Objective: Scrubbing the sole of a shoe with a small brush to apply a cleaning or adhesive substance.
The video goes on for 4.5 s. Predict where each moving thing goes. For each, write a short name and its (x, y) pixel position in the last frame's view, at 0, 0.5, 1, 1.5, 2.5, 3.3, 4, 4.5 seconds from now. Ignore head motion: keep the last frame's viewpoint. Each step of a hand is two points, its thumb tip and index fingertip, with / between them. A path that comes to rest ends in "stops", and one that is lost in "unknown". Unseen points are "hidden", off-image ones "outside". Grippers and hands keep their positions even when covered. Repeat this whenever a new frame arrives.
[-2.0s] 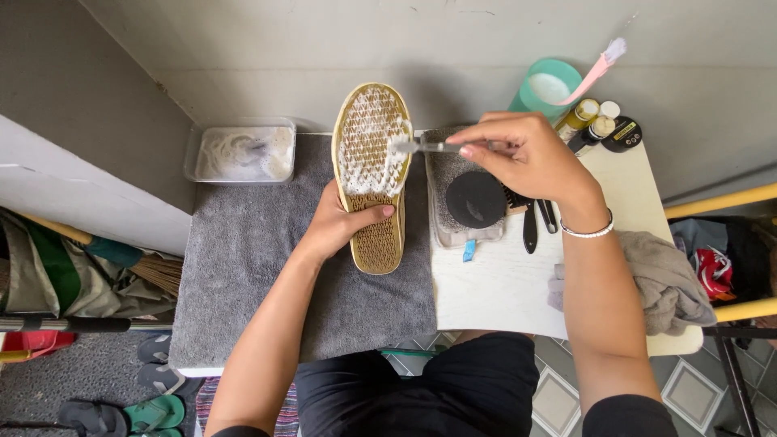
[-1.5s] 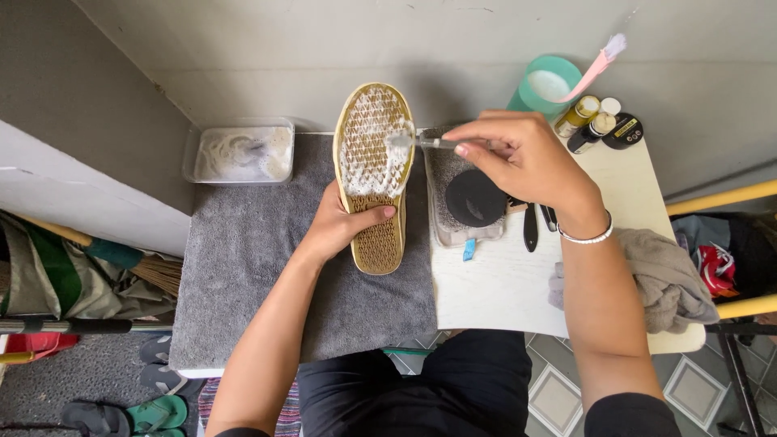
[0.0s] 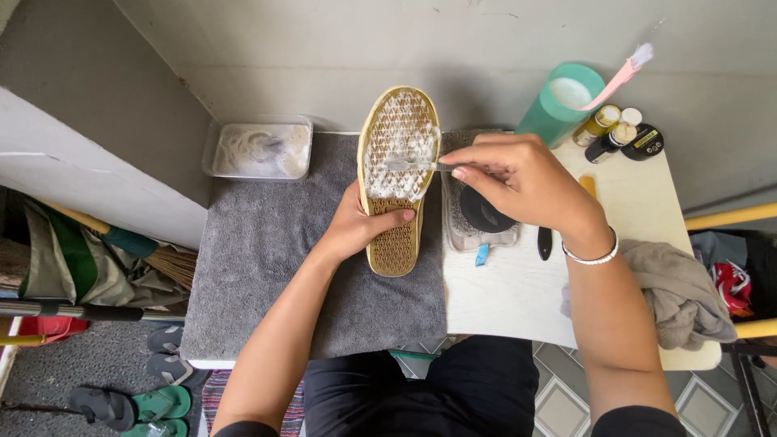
clear-handled toothbrush: (437, 166) (439, 141) (429, 145) (430, 143) (455, 155) (471, 138) (472, 136) (472, 123)
right hand: (460, 167)/(441, 164) (464, 145)/(445, 140) (454, 159)/(435, 152) (456, 156)/(436, 150) (482, 158)/(464, 152) (499, 145)/(480, 138) (498, 145)/(477, 134) (495, 133)/(476, 120)

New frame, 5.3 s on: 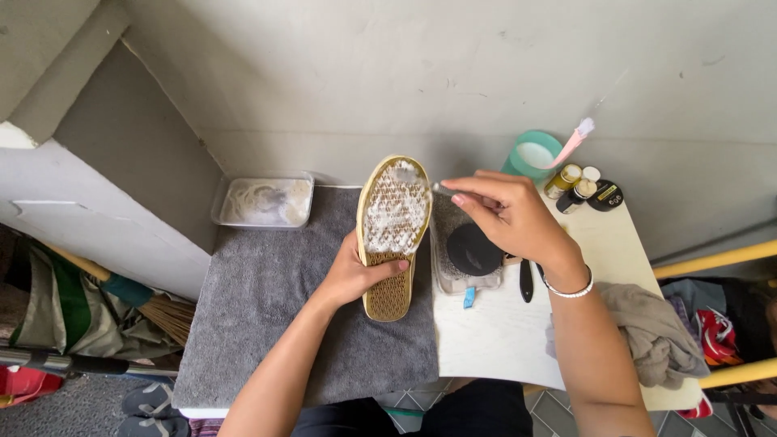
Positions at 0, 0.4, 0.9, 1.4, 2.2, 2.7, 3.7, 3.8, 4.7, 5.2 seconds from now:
clear-handled toothbrush: (439, 187) (443, 181) (442, 184) (443, 174) (430, 194) (421, 197) (441, 174) (434, 183) (449, 171) (437, 201)
right hand: (458, 195)/(441, 187) (463, 190)/(442, 177) (462, 193)/(444, 183) (463, 185)/(449, 172) (453, 199)/(434, 193) (442, 200)/(425, 197) (460, 184)/(445, 172) (454, 190)/(437, 181) (468, 182)/(452, 170) (456, 206)/(440, 199)

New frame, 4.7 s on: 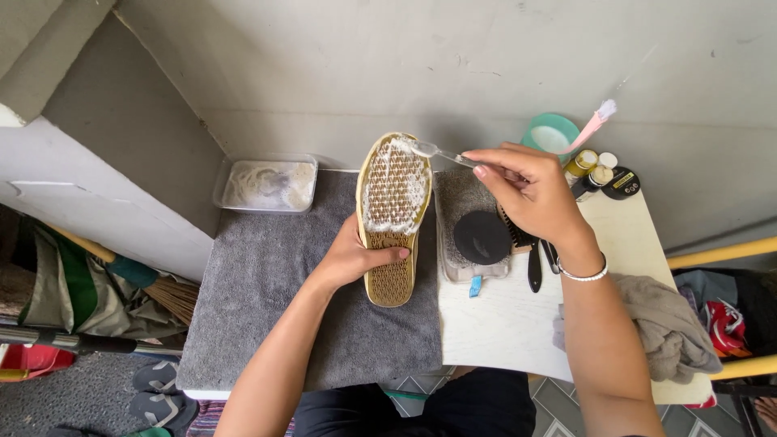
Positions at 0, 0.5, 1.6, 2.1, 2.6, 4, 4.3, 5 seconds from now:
clear-handled toothbrush: (459, 158) (445, 189) (420, 182) (410, 177) (417, 171) (445, 153) (436, 173) (428, 215)
left hand: (404, 258)/(402, 214) (402, 253)/(397, 211) (421, 256)/(378, 203) (423, 258)/(385, 205) (412, 259)/(388, 201) (401, 269)/(410, 216) (400, 270)/(413, 218) (396, 265)/(406, 218)
right hand: (479, 169)/(462, 156) (465, 194)/(448, 187) (436, 200)/(426, 188) (426, 194)/(412, 183) (434, 183)/(421, 173) (463, 169)/(452, 160) (456, 182)/(446, 177) (448, 213)/(438, 215)

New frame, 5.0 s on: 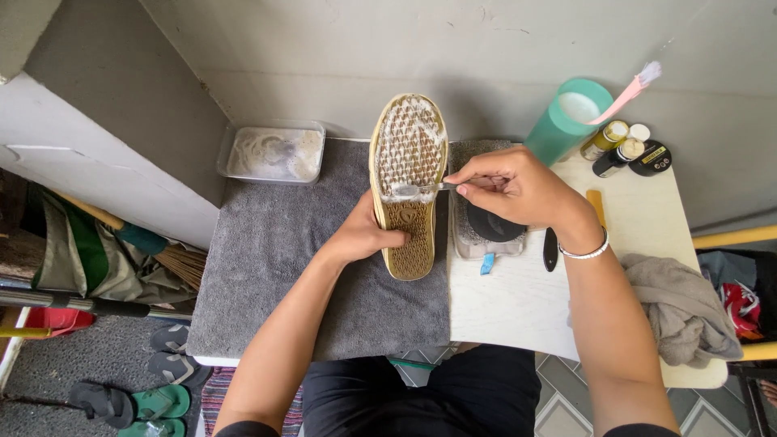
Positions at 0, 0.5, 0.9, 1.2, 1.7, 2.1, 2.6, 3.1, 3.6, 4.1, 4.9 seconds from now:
shoe with tan waffle sole: (408, 186) (408, 186) (406, 187) (402, 185) (404, 185) (405, 185) (407, 185) (407, 190) (426, 220) stops
clear-handled toothbrush: (442, 187) (480, 124) (465, 147) (459, 182) (447, 173) (450, 180) (435, 186) (467, 106) (337, 143) (358, 149) (356, 158)
left hand: (406, 238)/(417, 189) (405, 241)/(416, 191) (404, 240)/(414, 192) (403, 237)/(410, 190) (404, 239)/(412, 189) (404, 239)/(413, 189) (406, 240)/(415, 187) (404, 247)/(415, 195) (404, 276)/(431, 227) stops
right hand: (463, 185)/(453, 187) (498, 136)/(486, 123) (485, 155)/(476, 152) (476, 181)/(468, 183) (468, 176)/(457, 172) (472, 183)/(458, 180) (458, 190)/(442, 186) (489, 133)/(478, 118) (352, 143)/(339, 136) (369, 142)/(354, 137) (356, 153)/(347, 154)

